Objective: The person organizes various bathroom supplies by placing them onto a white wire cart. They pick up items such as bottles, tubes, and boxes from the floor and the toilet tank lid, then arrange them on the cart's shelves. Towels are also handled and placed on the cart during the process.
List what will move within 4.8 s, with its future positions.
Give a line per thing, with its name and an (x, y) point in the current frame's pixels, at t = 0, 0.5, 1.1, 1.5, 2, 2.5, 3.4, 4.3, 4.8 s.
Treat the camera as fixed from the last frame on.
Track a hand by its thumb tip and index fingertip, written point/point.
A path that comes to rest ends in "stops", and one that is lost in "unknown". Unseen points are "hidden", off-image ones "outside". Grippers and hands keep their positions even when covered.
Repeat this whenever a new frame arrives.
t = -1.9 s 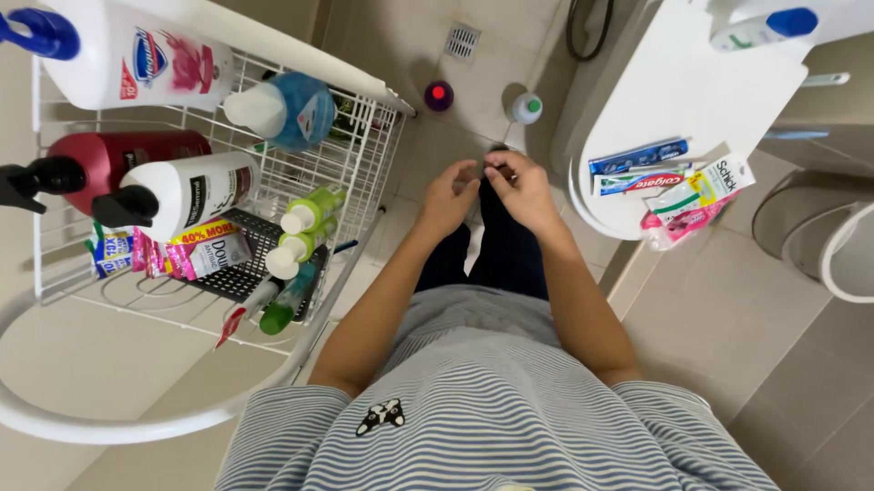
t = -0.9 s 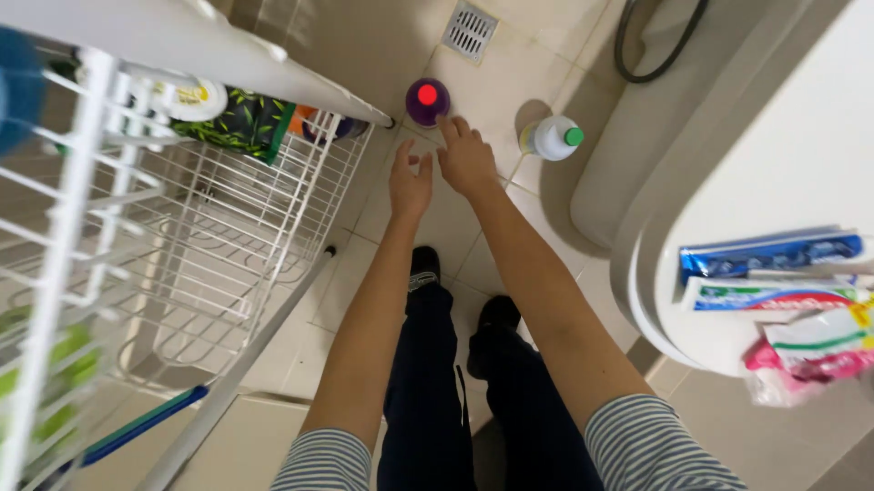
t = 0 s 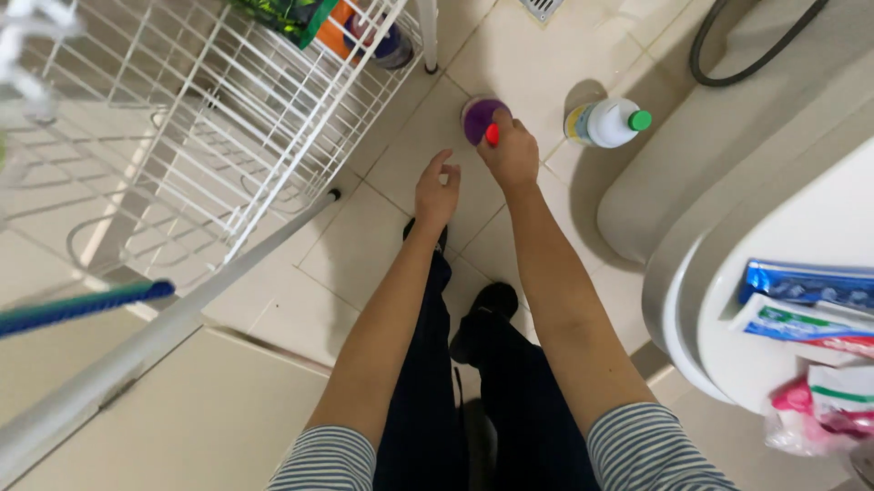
purple bottle with red cap: (482, 121) (357, 243) (238, 229) (245, 214) (258, 200) (267, 189) stops
white bottle with green cap: (606, 123) (606, 123) (606, 123) (606, 123) (606, 123) (606, 123) (601, 121) (431, 191) (323, 187)
left hand: (458, 168)/(449, 150) (370, 257)/(352, 242) (308, 277)/(279, 250) (311, 269)/(294, 249) (303, 250)/(306, 240) (314, 241)/(319, 227) (569, 172)/(567, 160) (432, 226)/(424, 207) (327, 248)/(315, 228)
right hand: (487, 138)/(497, 117) (373, 245)/(386, 222) (263, 255)/(271, 233) (245, 250)/(246, 222) (245, 239)/(224, 206) (312, 228)/(310, 214) (625, 141)/(650, 108) (433, 233)/(432, 209) (341, 265)/(316, 238)

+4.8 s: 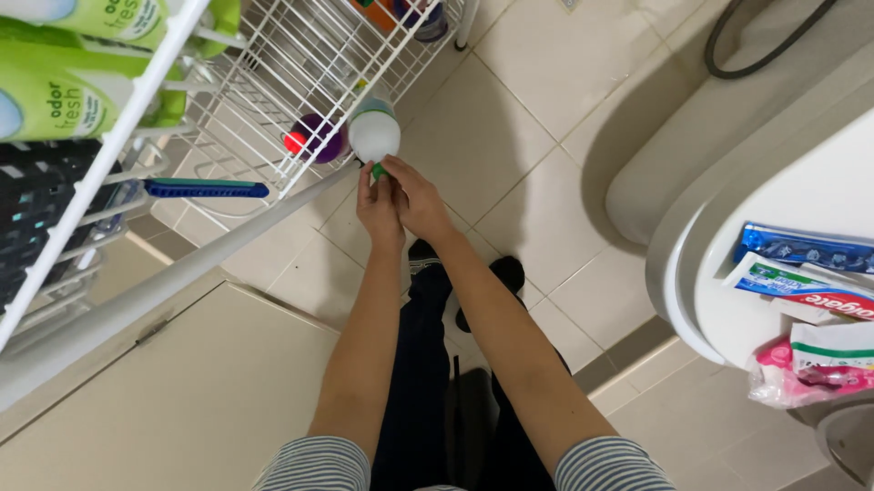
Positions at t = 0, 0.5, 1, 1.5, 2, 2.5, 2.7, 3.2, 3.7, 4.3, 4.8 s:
white bottle with green cap: (374, 132) (354, 113) (352, 96) (351, 88) stops
red and blue Colgate toothpaste tube: (808, 291) (808, 291) (808, 291) (808, 291) (808, 291) (808, 291) (774, 279) (759, 260) (765, 211) (766, 222) (786, 182)
dark blue toothpaste tube: (808, 251) (808, 251) (808, 251) (808, 251) (808, 251) (808, 251) (808, 251) (783, 234) (781, 189) (784, 188) (806, 156)
left hand: (384, 176)/(374, 160) (357, 148)/(340, 130) (346, 139)/(354, 127) (386, 148)/(396, 139) (532, 238)/(535, 239) (738, 300)/(744, 276) (789, 314)/(838, 272) (803, 256)/(809, 221) (767, 221)/(752, 180) (768, 232)/(790, 189) (716, 231)/(717, 202)
right hand: (398, 188)/(384, 160) (365, 155)/(347, 131) (355, 144)/(340, 107) (392, 150)/(387, 137) (550, 244)/(545, 231) (817, 354)/(851, 338) outside outside (867, 257)/outside (844, 264)/outside (841, 235)/outside

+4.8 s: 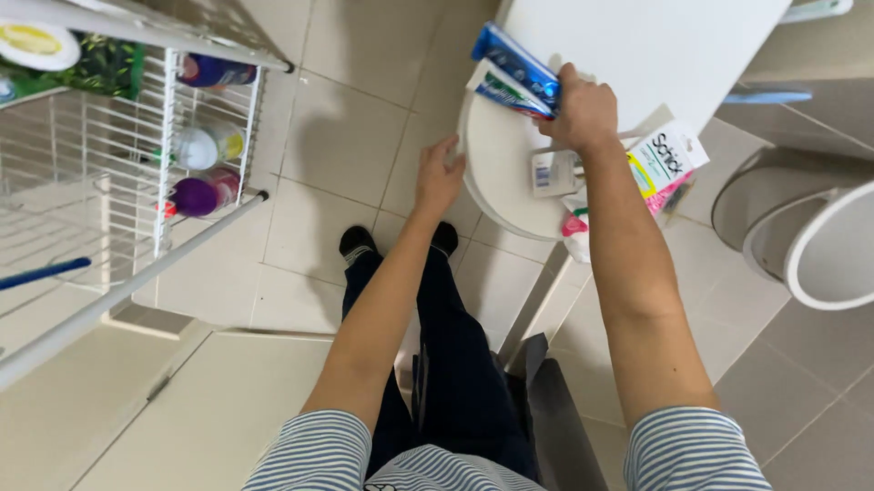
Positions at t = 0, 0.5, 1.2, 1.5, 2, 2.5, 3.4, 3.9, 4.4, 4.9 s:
red and blue Colgate toothpaste tube: (511, 93) (364, 127) (166, 217) (91, 200) (51, 200) (47, 202) outside stops
dark blue toothpaste tube: (518, 64) (380, 99) (187, 193) (106, 179) (54, 168) (33, 179) (39, 197) (42, 209) stops
black and green bamboo wipes pack: (66, 57) (66, 57) (66, 57) (66, 57) (66, 57) (66, 57) (18, 108) (20, 92) (17, 79) (6, 102)
green toothpaste tube: (11, 104) (11, 104) (11, 104) (11, 104) (11, 104) (11, 104) (11, 104) outside (17, 107) outside
left hand: (462, 158)/(454, 136) (387, 203)/(381, 180) (218, 244)/(213, 231) (163, 211)/(155, 199) (94, 185)/(109, 181) (109, 190)/(89, 203) (80, 157)/(65, 150) (76, 128)/(16, 105) (70, 115)/(49, 95) (43, 117)/(48, 114)
right hand: (538, 125)/(562, 82) (376, 164)/(400, 128) (210, 239)/(219, 205) (159, 219)/(161, 181) (127, 182)/(106, 150) (109, 185)/(109, 165) (93, 160)/(80, 145) (103, 131)/(68, 103) (86, 96)/(88, 92) (102, 115)/(93, 108)

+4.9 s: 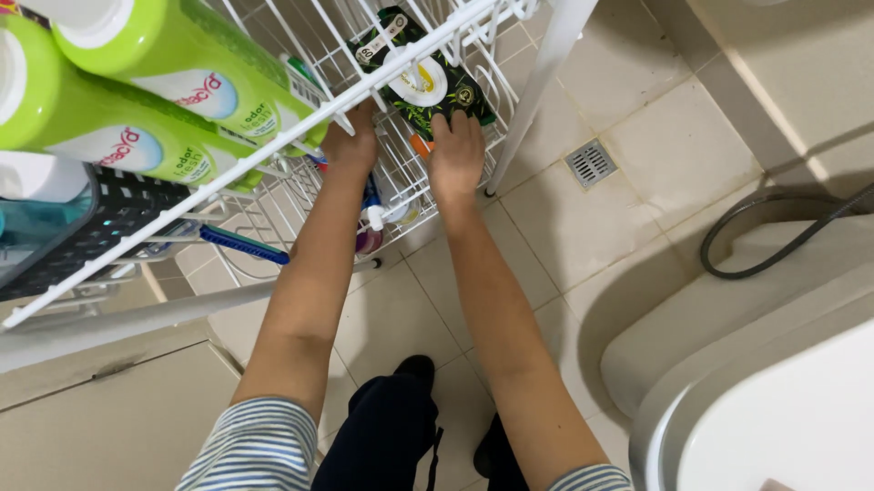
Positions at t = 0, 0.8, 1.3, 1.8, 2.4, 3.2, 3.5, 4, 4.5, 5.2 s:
red and blue Colgate toothpaste tube: (321, 164) (322, 188) (332, 186) (303, 203) (304, 223) hidden hidden hidden hidden (303, 249)
dark blue toothpaste tube: (370, 195) (334, 183) (350, 178) (337, 192) (309, 214) (305, 223) (314, 223) hidden hidden hidden
black and green bamboo wipes pack: (421, 79) (408, 133) stops
green toothpaste tube: (311, 79) (356, 175) (356, 175) (356, 175) (356, 175) (356, 175) (356, 175) (354, 186) (374, 181) (322, 201)
left hand: (369, 99)/(366, 98) (343, 206)/(320, 196) (361, 198)/(324, 177) (324, 213)/(295, 204) (333, 222)/(290, 218) (334, 235)/(310, 219) (335, 230)/(305, 217) (324, 235)/(313, 206) (330, 212)/(326, 200) (364, 249)/(331, 208)
right hand: (435, 137)/(438, 128) (351, 211)/(381, 197) (377, 195)/(390, 196) (362, 218)/(376, 214) (323, 225)/(344, 215) (325, 236)/(336, 220) (346, 249)/(345, 227) (378, 208)/(387, 188) (380, 206)/(401, 194) (386, 197)/(391, 191)

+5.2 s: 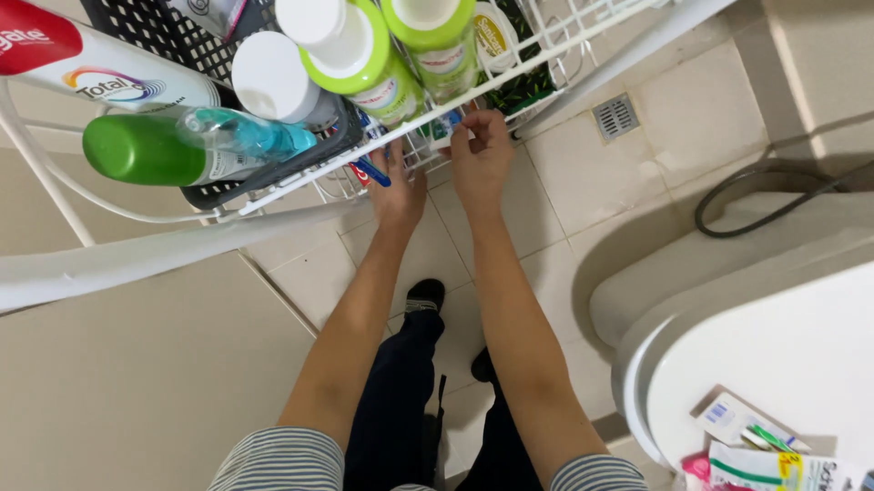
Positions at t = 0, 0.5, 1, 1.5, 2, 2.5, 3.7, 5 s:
green toothpaste tube: (444, 125) (433, 155) hidden hidden hidden hidden hidden (375, 118)
left hand: (420, 176)/(394, 132) (434, 188)/(425, 179) (353, 155)/(358, 150) (367, 155)/(355, 144) (363, 149)/(356, 138) (373, 146)/(353, 135) (376, 157)/(362, 128) outside
right hand: (460, 126)/(466, 121) (449, 198)/(451, 186) (364, 169)/(365, 157) (371, 165)/(376, 147) (368, 172)/(370, 147) (374, 151)/(381, 123) (388, 174)/(383, 154) outside

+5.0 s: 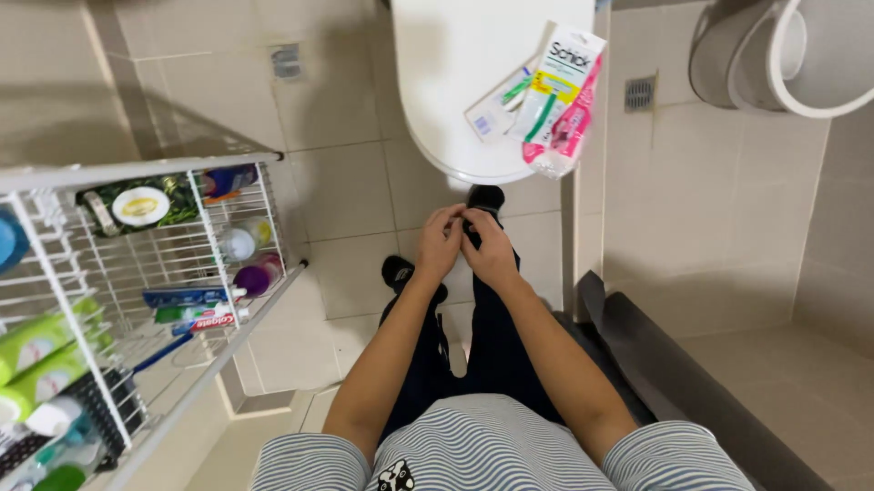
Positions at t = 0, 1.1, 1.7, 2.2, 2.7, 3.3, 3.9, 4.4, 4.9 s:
toothbrush pack: (503, 105) (502, 101) (411, 131) (265, 275) (191, 327) (181, 346) stops
Schick razor pack: (557, 83) (533, 100) (511, 77) (358, 185) (257, 262) (243, 273) (276, 248) (252, 277) (245, 291)
pink and clear plastic packet: (568, 130) (549, 124) (491, 100) (359, 195) (278, 269) (275, 282) (276, 247) (273, 258) (259, 275)
left hand: (457, 220)/(462, 205) (493, 123)/(478, 115) (418, 177)/(413, 172) (312, 295)/(312, 287) (229, 318)/(225, 314) (259, 320)/(262, 312) (267, 302)/(255, 296) (255, 335)/(226, 325) (227, 382)/(193, 373)
right hand: (461, 233)/(465, 212) (542, 115)/(556, 116) (512, 99)/(513, 105) (357, 214)/(360, 210) (256, 291)/(260, 288) (239, 296)/(243, 293) (259, 278)/(257, 268) (236, 314)/(220, 312) (218, 345)/(223, 327)

